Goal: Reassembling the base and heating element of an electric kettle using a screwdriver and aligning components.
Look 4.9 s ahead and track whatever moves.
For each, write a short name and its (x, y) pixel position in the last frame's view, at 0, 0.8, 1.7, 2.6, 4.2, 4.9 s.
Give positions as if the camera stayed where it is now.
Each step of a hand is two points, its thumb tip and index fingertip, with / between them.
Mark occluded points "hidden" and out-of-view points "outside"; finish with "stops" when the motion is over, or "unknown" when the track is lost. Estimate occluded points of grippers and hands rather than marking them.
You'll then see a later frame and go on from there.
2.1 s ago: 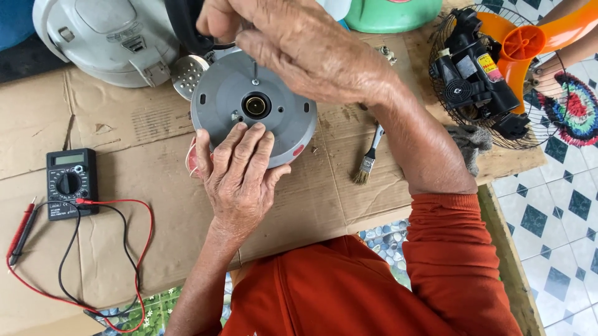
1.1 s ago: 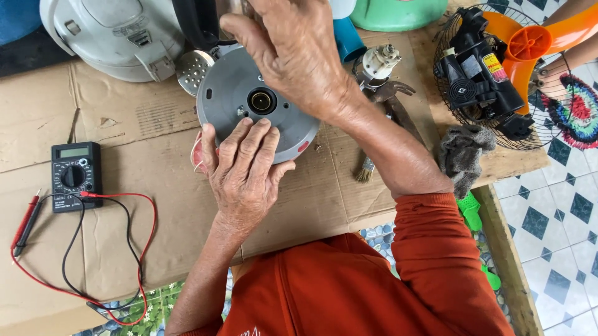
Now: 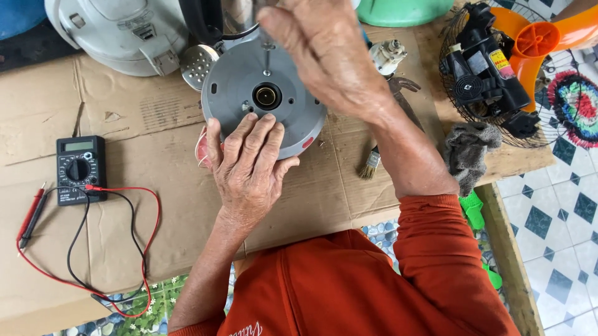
screwdriver with brass-capped handle: (267, 39) (269, 25) (261, 44) (276, 38) (268, 57) (266, 48)
right hand: (268, 17)/(250, 10) (247, 31)/(234, 6) (257, 3)/(228, 11) outside (237, 15)/(244, 2) (265, 34)/(234, 5)

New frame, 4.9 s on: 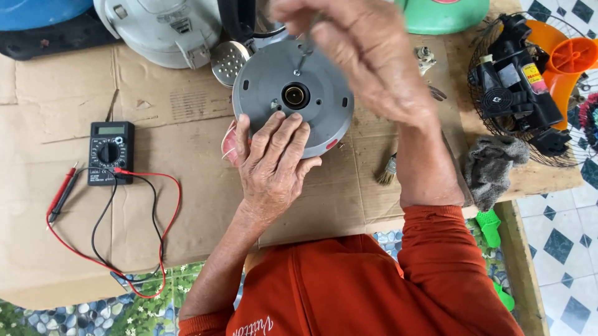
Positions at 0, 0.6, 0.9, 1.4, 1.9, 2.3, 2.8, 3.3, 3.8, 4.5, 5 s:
screwdriver with brass-capped handle: (307, 47) (312, 45) (287, 25) (304, 53) (312, 44) (315, 32) (320, 31) (320, 32) (315, 25) (304, 43) (295, 47)
right hand: (308, 32)/(282, 4) (304, 26)/(301, 5) (269, 37)/(260, 13) (286, 18)/outside (295, 27)/(303, 14) (293, 22)/outside (298, 26)/(310, 5) (293, 34)/(302, 8) (281, 35)/(287, 4) (280, 21)/outside (274, 26)/outside

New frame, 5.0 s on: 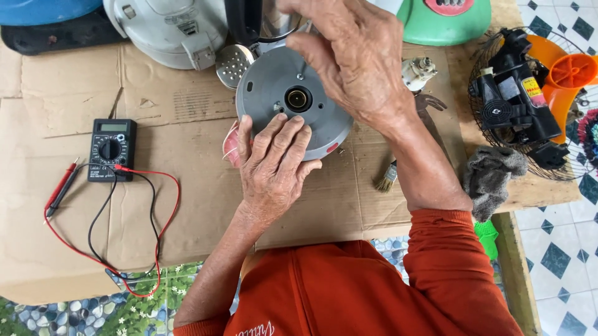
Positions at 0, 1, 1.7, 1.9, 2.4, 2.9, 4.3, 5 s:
screwdriver with brass-capped handle: (305, 58) (307, 65) (319, 66) (306, 69) (319, 45) (313, 57) (306, 65) (299, 64)
right hand: (285, 37)/(285, 6) (302, 35)/(307, 30) (321, 60)/(315, 52) (287, 44)/(299, 38) (302, 29)/outside (302, 25)/(314, 13) (296, 63)/(300, 47) (285, 50)/(291, 28)

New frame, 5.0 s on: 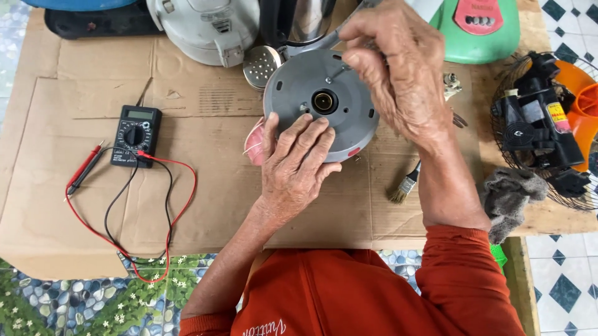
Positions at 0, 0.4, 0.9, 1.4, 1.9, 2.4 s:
screwdriver with brass-capped handle: (346, 65) (365, 49) (356, 52) (353, 50) (350, 59) (364, 41)
right hand: (334, 51)/(342, 31) (339, 44)/outside (346, 30)/(360, 18) (329, 47)/(351, 32) (336, 52)/(329, 24) (338, 29)/outside

